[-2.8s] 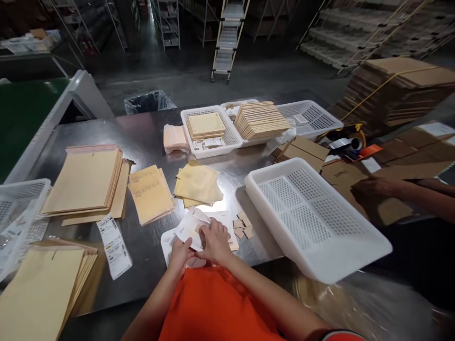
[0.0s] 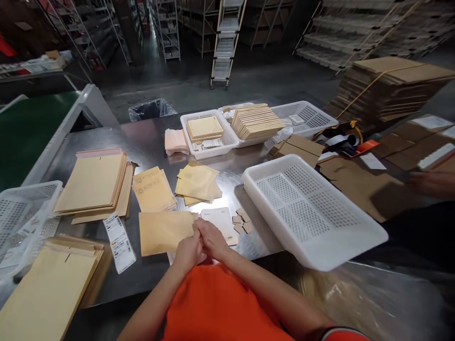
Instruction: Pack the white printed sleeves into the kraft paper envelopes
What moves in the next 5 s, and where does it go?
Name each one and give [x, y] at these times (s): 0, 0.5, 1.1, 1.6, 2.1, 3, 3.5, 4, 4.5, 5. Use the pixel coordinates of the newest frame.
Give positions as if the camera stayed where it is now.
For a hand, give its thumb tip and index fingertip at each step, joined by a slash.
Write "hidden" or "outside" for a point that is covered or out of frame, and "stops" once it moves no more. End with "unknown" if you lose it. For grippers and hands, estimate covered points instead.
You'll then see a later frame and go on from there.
kraft paper envelope: [167, 232] [176, 271] [183, 259] [175, 257] [194, 248] hidden hidden hidden hidden hidden
white printed sleeve: [220, 224] [220, 224] [220, 224] [220, 224] [220, 224] [220, 224] [218, 227] [193, 240] [183, 244] [185, 246]
left hand: [196, 241]/[197, 233] [192, 235]/[195, 240] [189, 227]/[192, 232] [210, 235]/[211, 237] [185, 232]/[195, 232] [177, 244]/[168, 246] [171, 248]/[164, 248] [177, 233]/[177, 232] [173, 240]/[168, 238] [176, 241]/[172, 237]
right hand: [199, 241]/[193, 225] [207, 261]/[183, 237] [208, 241]/[197, 216] [201, 239]/[206, 247] [203, 232]/[197, 229] [222, 215]/[224, 212] [235, 226]/[233, 229] [211, 233]/[212, 237] [243, 217]/[240, 217] [232, 217]/[232, 218]

